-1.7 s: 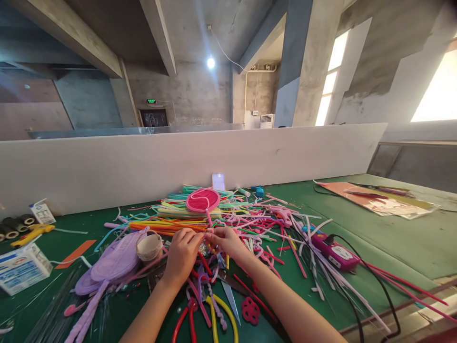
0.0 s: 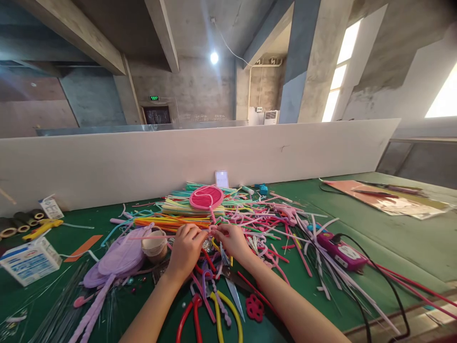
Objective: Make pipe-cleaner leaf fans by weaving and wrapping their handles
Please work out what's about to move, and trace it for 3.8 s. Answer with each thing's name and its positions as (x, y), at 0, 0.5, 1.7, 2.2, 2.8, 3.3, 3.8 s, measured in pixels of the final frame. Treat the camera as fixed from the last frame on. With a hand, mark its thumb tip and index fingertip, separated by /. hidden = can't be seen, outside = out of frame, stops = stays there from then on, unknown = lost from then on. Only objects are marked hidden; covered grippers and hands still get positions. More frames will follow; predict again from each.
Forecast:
light pink pipe cleaner: (172, 259) (171, 257) (198, 194) (205, 204) (171, 215) (177, 221) (183, 213)
left hand: (206, 235)/(209, 236) (207, 235)/(208, 236) (203, 228)/(201, 231) (212, 242)/(210, 245) (204, 227)/(205, 229) (206, 228)/(207, 229) (211, 236)/(209, 234)
right hand: (209, 232)/(214, 238) (211, 226)/(214, 235) (209, 227)/(212, 233) (213, 246)/(214, 249) (205, 230)/(206, 236) (208, 229)/(211, 235) (205, 235)/(211, 240)

